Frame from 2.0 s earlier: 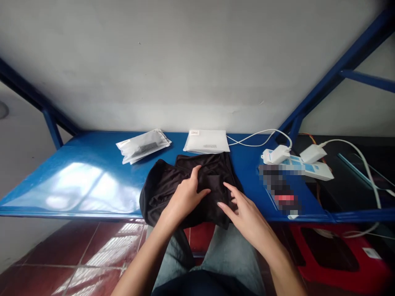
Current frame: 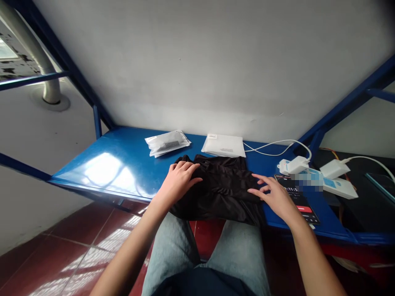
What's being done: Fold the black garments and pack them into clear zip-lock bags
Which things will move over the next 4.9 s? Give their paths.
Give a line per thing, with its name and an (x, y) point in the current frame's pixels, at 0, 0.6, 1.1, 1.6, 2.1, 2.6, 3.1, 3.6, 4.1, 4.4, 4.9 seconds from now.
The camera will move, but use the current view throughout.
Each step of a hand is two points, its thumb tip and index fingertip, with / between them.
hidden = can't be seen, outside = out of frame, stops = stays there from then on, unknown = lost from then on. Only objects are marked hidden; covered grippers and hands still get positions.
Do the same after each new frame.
clear zip-lock bag: (168, 142) (168, 142) (168, 142) (168, 142) (168, 142) (168, 142) (168, 142) (168, 142) (167, 144) (180, 134) (215, 173)
left hand: (193, 175)/(198, 168) (203, 175)/(209, 170) (207, 157)/(207, 147) (204, 181)/(203, 167) (201, 185)/(200, 169) (207, 178)/(204, 167) (204, 176)/(201, 164) (182, 164)/(187, 161) (155, 146)/(154, 138) (162, 133)/(170, 127) (223, 190)/(226, 182)
right hand: (248, 187)/(250, 176) (258, 195)/(253, 182) (237, 157)/(232, 151) (215, 183)/(214, 171) (213, 183)/(215, 169) (214, 182)/(216, 169) (215, 183)/(217, 169) (215, 167)/(214, 165) (175, 138)/(178, 132) (196, 134)/(197, 126) (247, 188)/(239, 184)

